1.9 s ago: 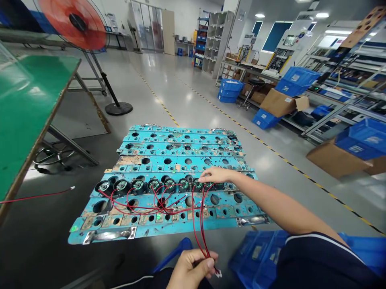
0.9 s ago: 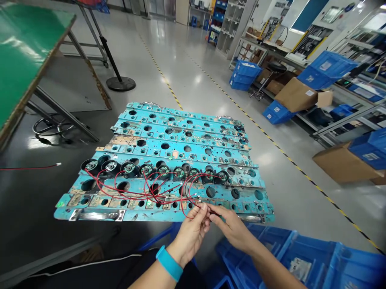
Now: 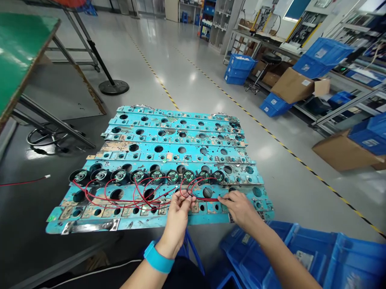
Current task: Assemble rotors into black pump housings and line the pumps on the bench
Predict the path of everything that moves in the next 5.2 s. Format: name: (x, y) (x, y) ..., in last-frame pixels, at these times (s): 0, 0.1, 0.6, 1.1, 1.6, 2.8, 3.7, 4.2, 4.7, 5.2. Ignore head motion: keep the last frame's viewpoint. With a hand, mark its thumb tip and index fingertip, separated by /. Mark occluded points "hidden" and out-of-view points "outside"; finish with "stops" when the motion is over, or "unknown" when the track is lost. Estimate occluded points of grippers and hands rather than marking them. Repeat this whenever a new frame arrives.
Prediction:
bunch of black pumps with red wires: hidden hidden hidden hidden hidden hidden hidden (262, 197) (241, 179) (244, 176)
left hand: (192, 193)/(186, 192) (193, 197)/(184, 191) (164, 265)/(162, 246) outside unknown
right hand: (227, 202)/(216, 198) (227, 201)/(218, 198) (229, 212)/(222, 198) (152, 266)/(137, 264) unknown

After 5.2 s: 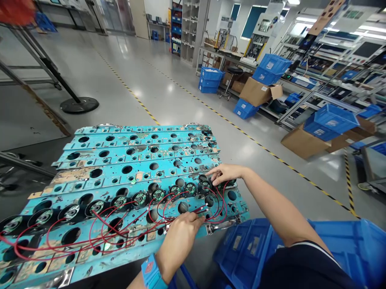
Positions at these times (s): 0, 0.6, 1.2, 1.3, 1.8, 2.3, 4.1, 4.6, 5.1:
left hand: (198, 225)/(206, 219) (194, 214)/(201, 206) (192, 218)/(198, 207) (190, 221)/(198, 208) (183, 228)/(191, 212) (187, 235)/(189, 212) unknown
right hand: (213, 186)/(205, 176) (213, 177)/(209, 167) (215, 204)/(214, 202) (217, 211)/(215, 204) (210, 224)/(214, 219) (204, 225)/(211, 223) unknown

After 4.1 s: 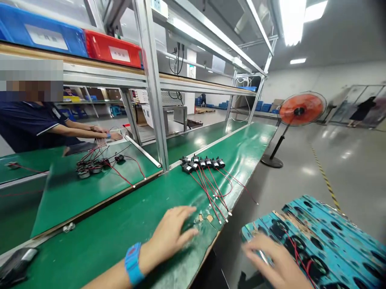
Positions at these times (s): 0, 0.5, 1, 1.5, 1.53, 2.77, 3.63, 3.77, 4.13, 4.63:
bunch of black pumps with red wires: (190, 165) (194, 158) (184, 176) (164, 197) (163, 197) (152, 202) (274, 172) (314, 197) (324, 223) (323, 224)
left hand: (197, 230)/(196, 209) (199, 164)/(192, 157) (185, 183)/(184, 172) (167, 207)/(167, 190) (167, 208)/(167, 192) (146, 214)/(149, 197) unknown

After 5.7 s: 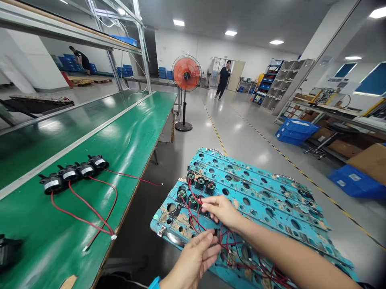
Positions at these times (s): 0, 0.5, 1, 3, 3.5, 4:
bunch of black pumps with red wires: (61, 178) (61, 178) (61, 178) (10, 207) (18, 198) (29, 186)
left hand: (212, 232)/(213, 233) (205, 215)/(209, 210) (208, 196)/(203, 194) unknown
right hand: (202, 203)/(200, 205) (214, 198)/(214, 202) (217, 203)/(212, 206) (15, 211)/(24, 182) unknown

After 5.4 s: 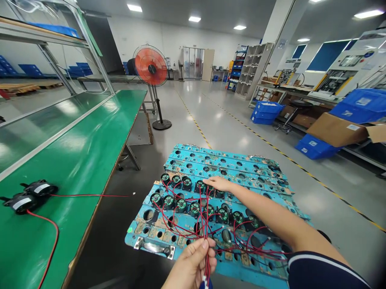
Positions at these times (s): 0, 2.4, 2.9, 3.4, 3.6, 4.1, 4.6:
pair of black pumps with red wires: (31, 196) (31, 196) (17, 209) outside hidden hidden hidden

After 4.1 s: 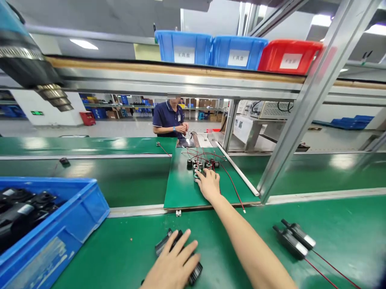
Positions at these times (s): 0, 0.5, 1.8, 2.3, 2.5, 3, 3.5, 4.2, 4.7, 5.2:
pair of black pumps with red wires: (297, 239) (297, 239) (297, 239) (297, 239) (297, 239) (299, 238) (287, 250) (316, 267) hidden hidden
black pump housing: (193, 271) outside outside (200, 284) (203, 285) (239, 279) (269, 252) (262, 246) outside hidden
round rotor with circuit board and wire: (198, 177) (198, 195) outside hidden hidden hidden hidden hidden hidden hidden
left hand: (189, 266)/(199, 257) outside/(212, 275) outside outside outside (241, 281)/outside (270, 262)/(278, 260) (279, 261)/(267, 223) unknown
right hand: (198, 179)/(198, 171) (201, 199)/(200, 190) outside outside/(209, 285) outside/(217, 281) (314, 273)/(298, 249) (295, 261)/(285, 231) (297, 276)/(282, 226) unknown

